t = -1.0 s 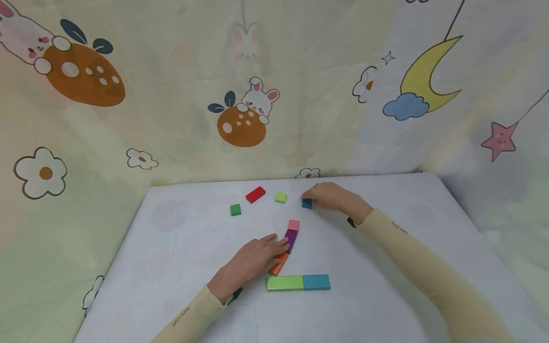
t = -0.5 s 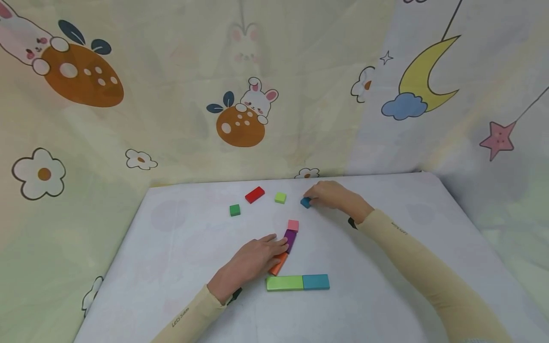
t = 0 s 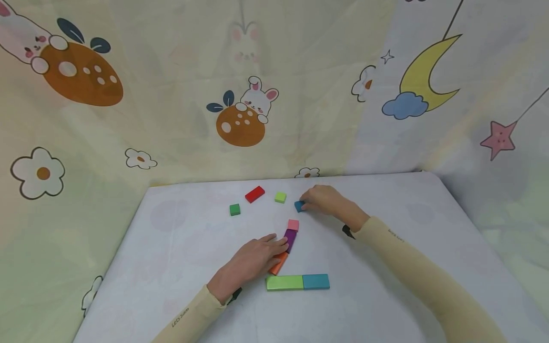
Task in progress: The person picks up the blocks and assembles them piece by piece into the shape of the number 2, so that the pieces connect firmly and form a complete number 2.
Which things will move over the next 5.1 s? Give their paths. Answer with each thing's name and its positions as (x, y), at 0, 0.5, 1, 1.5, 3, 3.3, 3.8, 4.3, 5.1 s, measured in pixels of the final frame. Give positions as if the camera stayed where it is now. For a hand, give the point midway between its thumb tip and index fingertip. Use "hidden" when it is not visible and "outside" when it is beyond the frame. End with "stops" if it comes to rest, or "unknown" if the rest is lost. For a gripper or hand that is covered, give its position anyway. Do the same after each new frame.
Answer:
right hand: (303, 207) (299, 214) (297, 217) (297, 216) (297, 216) (297, 209) (293, 202) (286, 196) (280, 199)

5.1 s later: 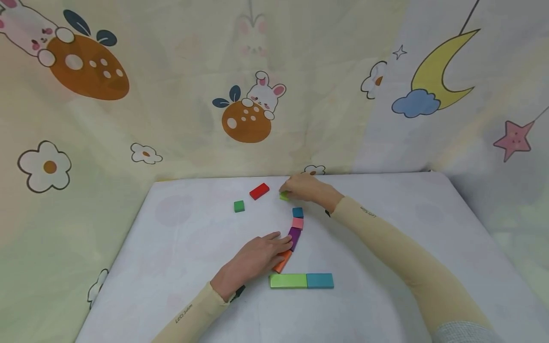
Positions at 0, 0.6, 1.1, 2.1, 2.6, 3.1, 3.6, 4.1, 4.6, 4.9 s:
small lime green square block: (284, 195) (288, 196) (291, 198) (294, 201) stops
right hand: (286, 197) (290, 197) (294, 199) (297, 204) stops

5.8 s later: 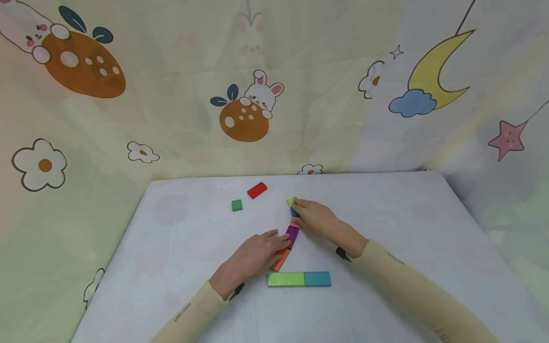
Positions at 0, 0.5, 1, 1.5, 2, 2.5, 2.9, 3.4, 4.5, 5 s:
red rectangular block: (256, 190) (256, 190) (256, 190) (256, 190) (259, 190) (263, 190) (275, 193) (283, 193) stops
left hand: (288, 254) (290, 248) (276, 221) (260, 193) (259, 194) (263, 192) (277, 193) (285, 194) stops

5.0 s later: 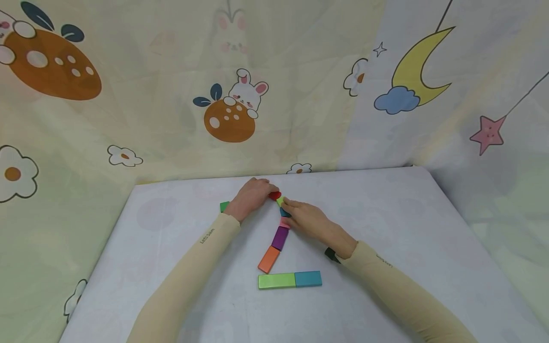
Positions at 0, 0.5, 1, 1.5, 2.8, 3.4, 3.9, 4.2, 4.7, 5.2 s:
small dark green square block: (224, 207) (224, 207) (224, 207) (224, 207) (226, 205) (231, 200) (242, 194) (245, 192) (252, 189) (256, 189)
left hand: (275, 194) (276, 194) (265, 191) (238, 193) (226, 213) (230, 207) (242, 197) (244, 196) (251, 193) (255, 193)

